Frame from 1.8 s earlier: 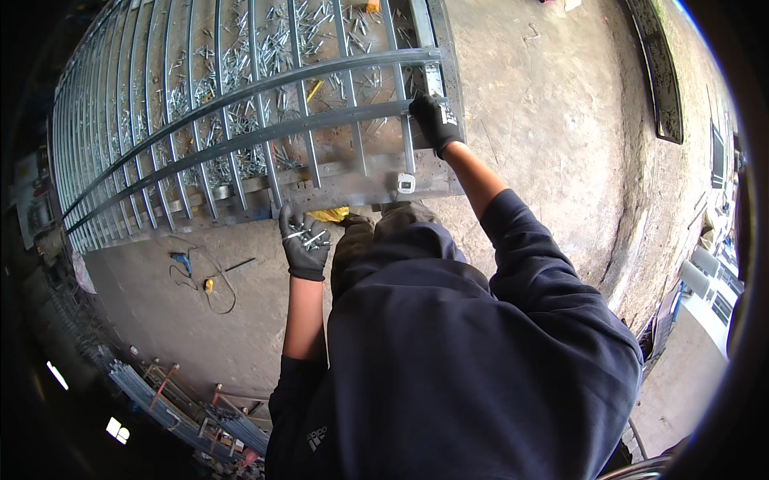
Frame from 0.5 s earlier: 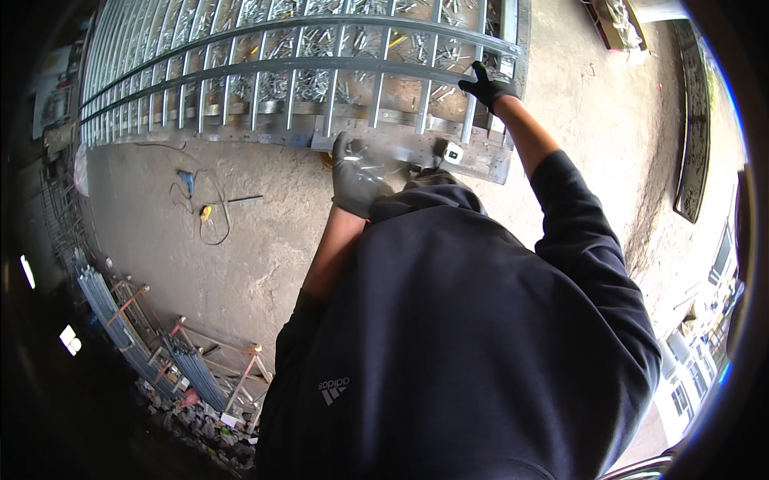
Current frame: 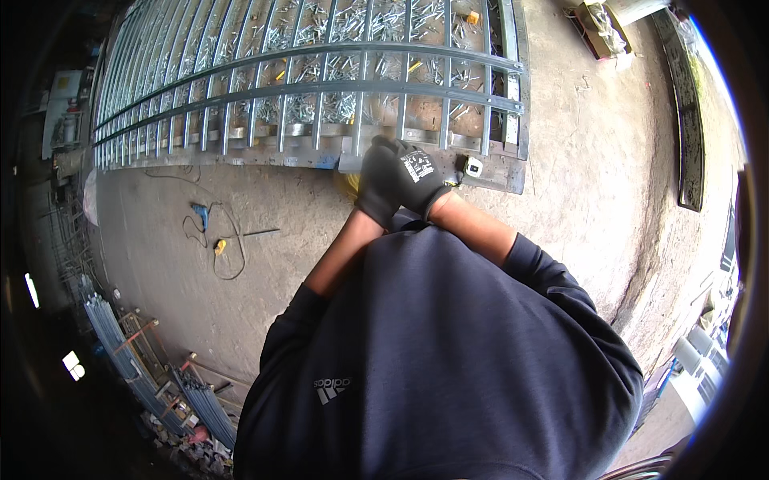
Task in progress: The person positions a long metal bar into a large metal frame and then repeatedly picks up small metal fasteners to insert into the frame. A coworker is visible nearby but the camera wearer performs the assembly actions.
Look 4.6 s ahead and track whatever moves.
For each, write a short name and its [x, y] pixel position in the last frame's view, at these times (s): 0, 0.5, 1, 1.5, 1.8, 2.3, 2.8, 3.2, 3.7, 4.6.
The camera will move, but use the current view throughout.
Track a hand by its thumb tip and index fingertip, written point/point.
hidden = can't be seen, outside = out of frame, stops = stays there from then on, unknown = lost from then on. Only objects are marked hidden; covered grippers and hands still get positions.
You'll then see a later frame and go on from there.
handful of silver metal fasteners: [387, 187] [373, 193] [270, 214] [275, 197] [265, 184] [260, 176] [276, 163] [291, 152] [314, 146] [357, 137]
left hand: [416, 159]/[408, 153] [364, 148]/[363, 173] [256, 172]/[258, 198] [267, 154]/[266, 181] [259, 144]/[256, 170] [255, 142]/[251, 165] [270, 112]/[261, 132] [286, 120]/[287, 125] [307, 110]/[311, 116] [351, 107]/[365, 113]
right hand: [380, 171]/[377, 154] [432, 133]/[422, 126] [455, 105]/[452, 100] [447, 96]/[444, 94] [444, 100]/[444, 96] [429, 81]/[448, 63] outside [271, 20]/[296, 27] [315, 135]/[312, 127] [373, 113]/[375, 105]

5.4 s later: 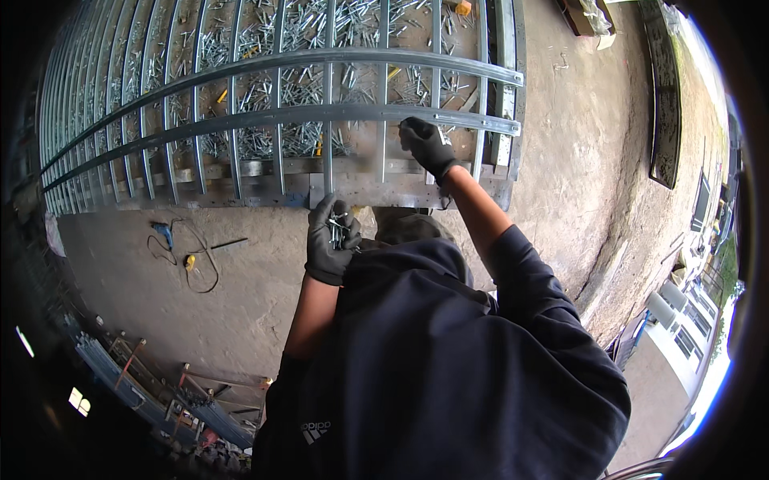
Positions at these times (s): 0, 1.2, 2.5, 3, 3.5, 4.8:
handful of silver metal fasteners: [338, 230] [302, 221] [246, 301] [237, 279] [226, 249] [155, 248]
left hand: [329, 199]/[341, 211] [287, 190]/[310, 200] [231, 280]/[242, 295] [221, 257]/[232, 275] [203, 221]/[221, 227] [153, 221]/[156, 230]
right hand: [397, 133]/[396, 140] [341, 166]/[336, 151] [335, 95]/[339, 100] [322, 114]/[322, 112] [247, 204]/[237, 191] [263, 162]/[263, 169]

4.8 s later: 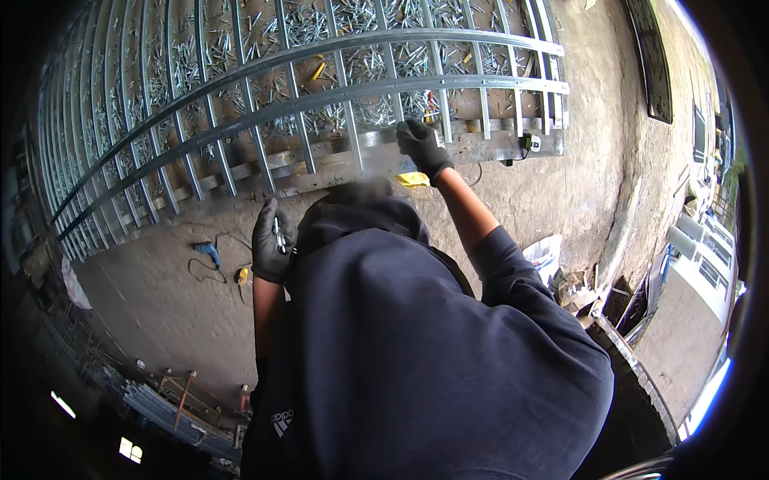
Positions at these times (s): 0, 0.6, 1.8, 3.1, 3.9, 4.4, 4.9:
handful of silver metal fasteners: [280, 235] [287, 258] [370, 339] [374, 325] [331, 328] [347, 331] [323, 311]
left hand: [273, 204]/[280, 214] [271, 226]/[284, 247] [359, 319]/[365, 333] [374, 309]/[376, 321] [325, 310]/[328, 323] [340, 311]/[346, 327] [404, 251]/[426, 253]
right hand: [397, 126]/[395, 134] [394, 90]/[399, 90] [416, 188]/[437, 163] [481, 177]/[479, 168] [446, 287]/[444, 281] [450, 281]/[456, 272] [414, 284]/[410, 267]

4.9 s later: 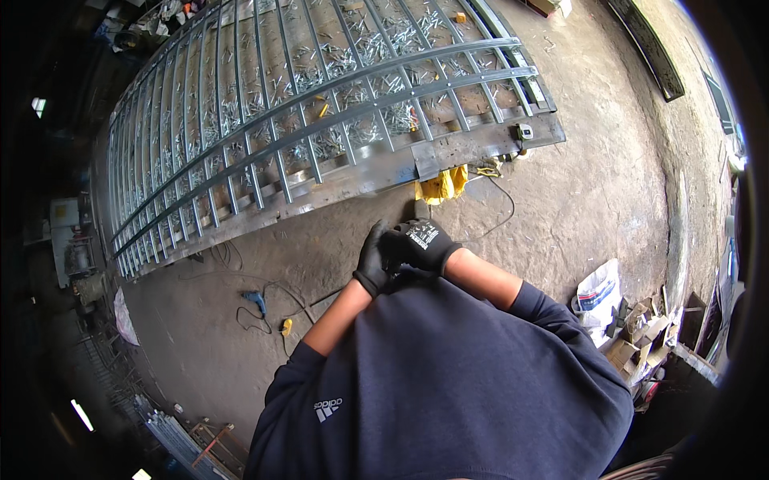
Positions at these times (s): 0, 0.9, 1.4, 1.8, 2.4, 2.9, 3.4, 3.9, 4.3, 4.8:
handful of silver metal fasteners: [317, 299] [263, 227] [228, 254] [231, 237] [251, 198] [243, 197] [249, 210] [248, 212] [245, 214] [251, 218]
left hand: [384, 224]/[408, 226] [253, 198]/[257, 217] [217, 230]/[223, 248] [223, 211]/[227, 229] [239, 168]/[251, 161] [251, 179]/[249, 175] [242, 184]/[246, 199] [240, 187]/[243, 201] [238, 190]/[242, 203] [242, 193]/[245, 207]
right hand: [399, 259]/[394, 242] [372, 131]/[369, 130] [375, 120]/[377, 119] [336, 118]/[346, 119] [253, 183]/[246, 168] [241, 176]/[245, 170] [320, 136]/[320, 137] [329, 141]/[331, 138] [304, 133]/[315, 135] [313, 128]/[317, 129]

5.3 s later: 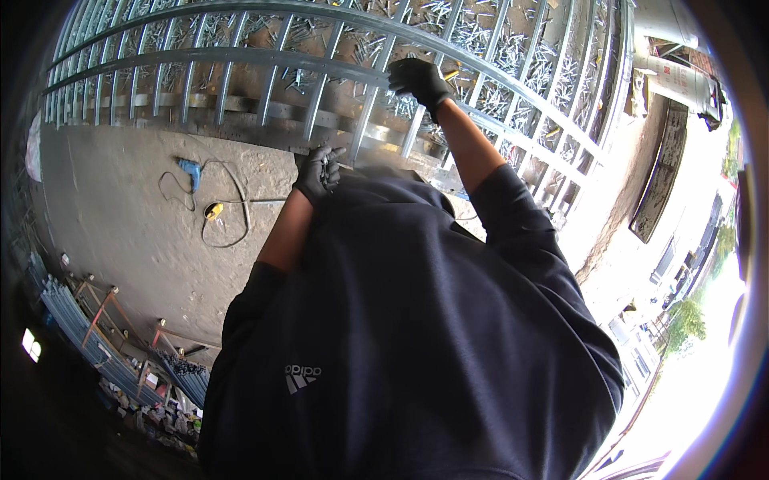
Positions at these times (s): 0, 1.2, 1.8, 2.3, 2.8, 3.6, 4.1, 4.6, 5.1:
handful of silver metal fasteners: [327, 175] hidden hidden hidden hidden [259, 149] hidden hidden hidden
left hand: [328, 146]/[343, 151] [359, 130]/[363, 143] [316, 141]/[324, 151] [329, 111]/[339, 118] [309, 123]/[319, 133] [267, 114]/[280, 122] [294, 129]/[305, 133] [307, 128]/[297, 135] [305, 125]/[302, 133]
right hand: [396, 69]/[391, 71] [381, 75]/[390, 85] [371, 85]/[375, 83] [318, 133]/[320, 128] [300, 147]/[302, 143] [340, 64]/[341, 71] [330, 71]/[336, 74] [337, 75]/[345, 78] [329, 68]/[342, 74]

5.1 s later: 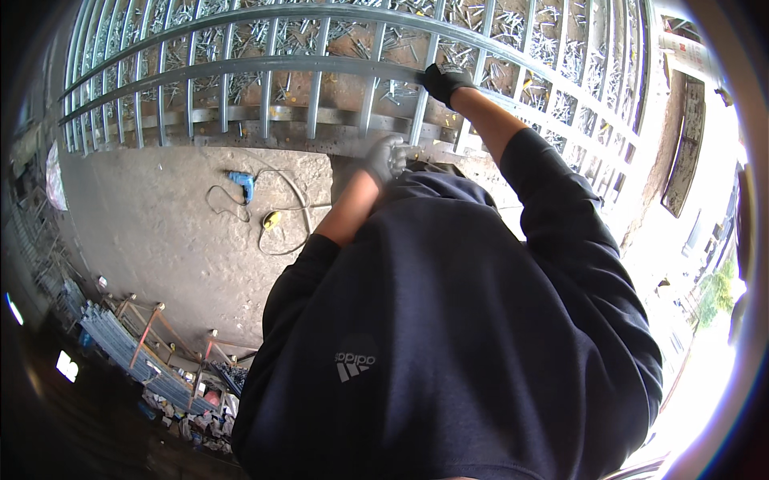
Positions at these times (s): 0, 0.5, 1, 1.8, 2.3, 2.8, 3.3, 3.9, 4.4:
handful of silver metal fasteners: hidden [378, 164] [361, 163] hidden hidden hidden [343, 169] [311, 162] [286, 157]
left hand: [401, 135]/[400, 144] [367, 118]/[394, 132] [363, 123]/[372, 145] [365, 135]/[361, 143] [363, 131]/[358, 140] [336, 139]/[349, 139] [324, 134]/[352, 140] [320, 109]/[345, 112] [298, 125]/[304, 137]
right hand: [423, 80]/[433, 85] [391, 137]/[385, 139] [392, 95]/[385, 100] [372, 67]/[372, 63] [369, 69]/[367, 66] [361, 66]/[360, 65] [368, 69]/[376, 63] [323, 133]/[322, 134] [336, 79]/[337, 82]

